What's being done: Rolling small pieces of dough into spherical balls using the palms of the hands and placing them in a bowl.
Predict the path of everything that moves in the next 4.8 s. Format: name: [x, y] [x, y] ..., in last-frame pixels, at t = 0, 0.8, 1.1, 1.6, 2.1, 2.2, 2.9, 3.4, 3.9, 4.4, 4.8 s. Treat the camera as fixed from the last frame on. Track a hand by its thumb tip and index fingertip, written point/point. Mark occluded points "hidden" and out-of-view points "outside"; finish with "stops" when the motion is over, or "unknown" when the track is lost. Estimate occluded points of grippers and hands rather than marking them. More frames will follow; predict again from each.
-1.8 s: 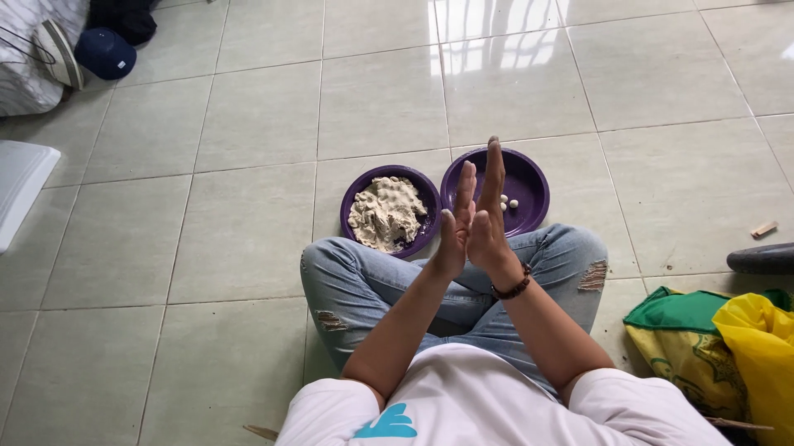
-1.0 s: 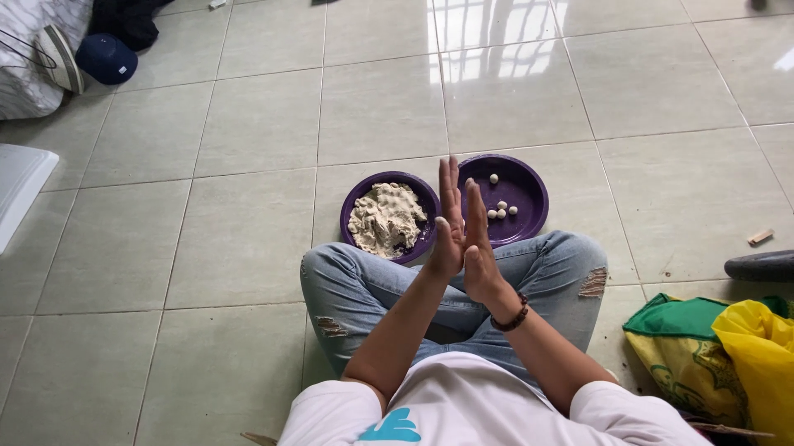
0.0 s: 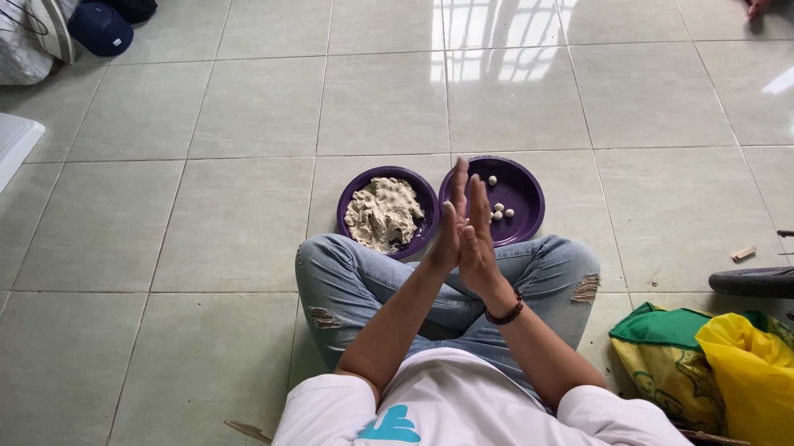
small dough ball: [465, 222] [457, 225] [457, 227] [457, 231] [458, 235] [468, 236] [464, 230] [459, 244] hidden hidden hidden
left hand: [452, 204]/[464, 160] [425, 205]/[447, 158] [444, 221]/[466, 177] [438, 222]/[458, 169] [443, 229]/[459, 177] [447, 229]/[460, 178] [444, 229]/[454, 166] [444, 224]/[448, 158] [422, 202]/[457, 169] [423, 215]/[472, 190] [428, 218]/[476, 197]
right hand: [471, 230]/[484, 179] [459, 230]/[466, 184] [476, 210]/[479, 162] [480, 225]/[480, 170] [479, 249]/[472, 181] [489, 256]/[492, 175] [494, 231]/[487, 165] [486, 249]/[487, 171] [469, 263]/[478, 186] [481, 236]/[490, 168] [468, 221]/[476, 171]

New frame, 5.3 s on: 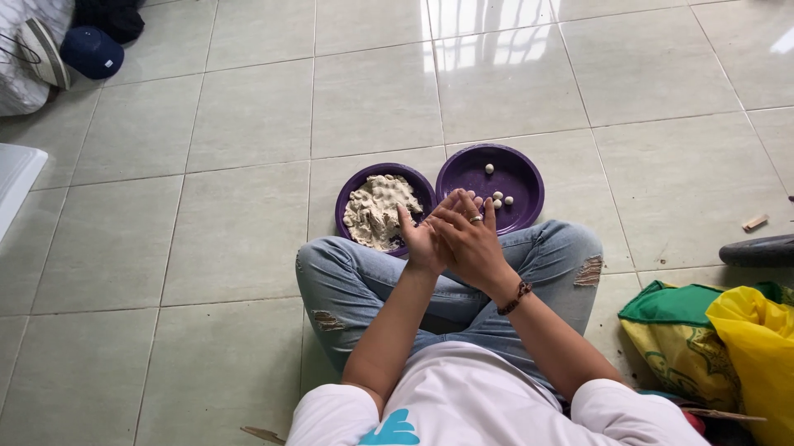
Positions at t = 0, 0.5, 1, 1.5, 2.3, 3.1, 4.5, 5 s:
left hand: [397, 205]/[455, 190] [394, 197]/[395, 198] [374, 185]/[377, 193] [387, 221]/[388, 225] [389, 222]/[392, 228] [389, 227]/[392, 232] [394, 228]/[395, 223] [401, 220]/[400, 212]
right hand: [437, 237]/[430, 218] [467, 196]/[473, 181] [473, 206]/[476, 200] [417, 235]/[415, 227] [399, 233]/[404, 229] [403, 239]/[405, 236] [406, 240]/[409, 239] [408, 218]/[409, 214]

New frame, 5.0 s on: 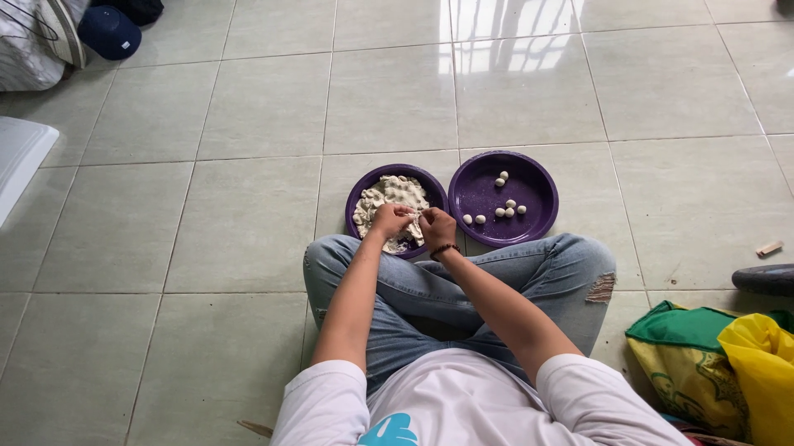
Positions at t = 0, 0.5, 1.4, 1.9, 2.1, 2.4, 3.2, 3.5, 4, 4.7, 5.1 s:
small piece of dough: [418, 214] [419, 219] [432, 219] hidden hidden hidden hidden hidden hidden [472, 210] [462, 216]
left hand: [413, 220]/[413, 212] [417, 219]/[418, 212] [421, 197]/[411, 194] [420, 189]/[441, 195] [431, 192]/[459, 194] [433, 193]/[461, 194] [441, 195]/[468, 186] [438, 197]/[466, 180] [443, 277]/[472, 235] [436, 193]/[458, 136] [431, 180]/[444, 142]
right hand: [422, 218]/[422, 215] [417, 226]/[422, 217] [434, 225]/[432, 220] [431, 225]/[430, 216] [451, 199]/[461, 173] [451, 225]/[456, 181] [487, 231]/[482, 175] [491, 246]/[480, 181] outside/[615, 279] [533, 210]/[517, 116] [514, 203]/[501, 127]

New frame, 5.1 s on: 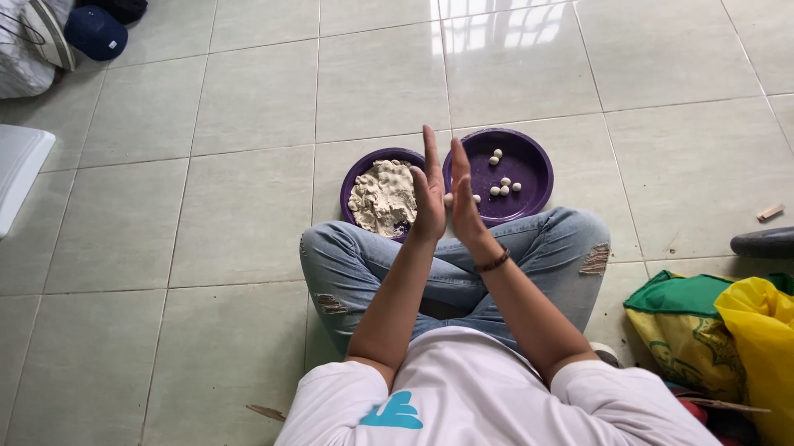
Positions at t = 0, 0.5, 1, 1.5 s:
left hand: [415, 164]/[427, 125] [428, 170]/[431, 128] [439, 173]/[433, 135] [427, 178]/[437, 143]
right hand: [496, 181]/[479, 104] [484, 182]/[472, 123] [470, 197]/[460, 146] [454, 185]/[437, 139]

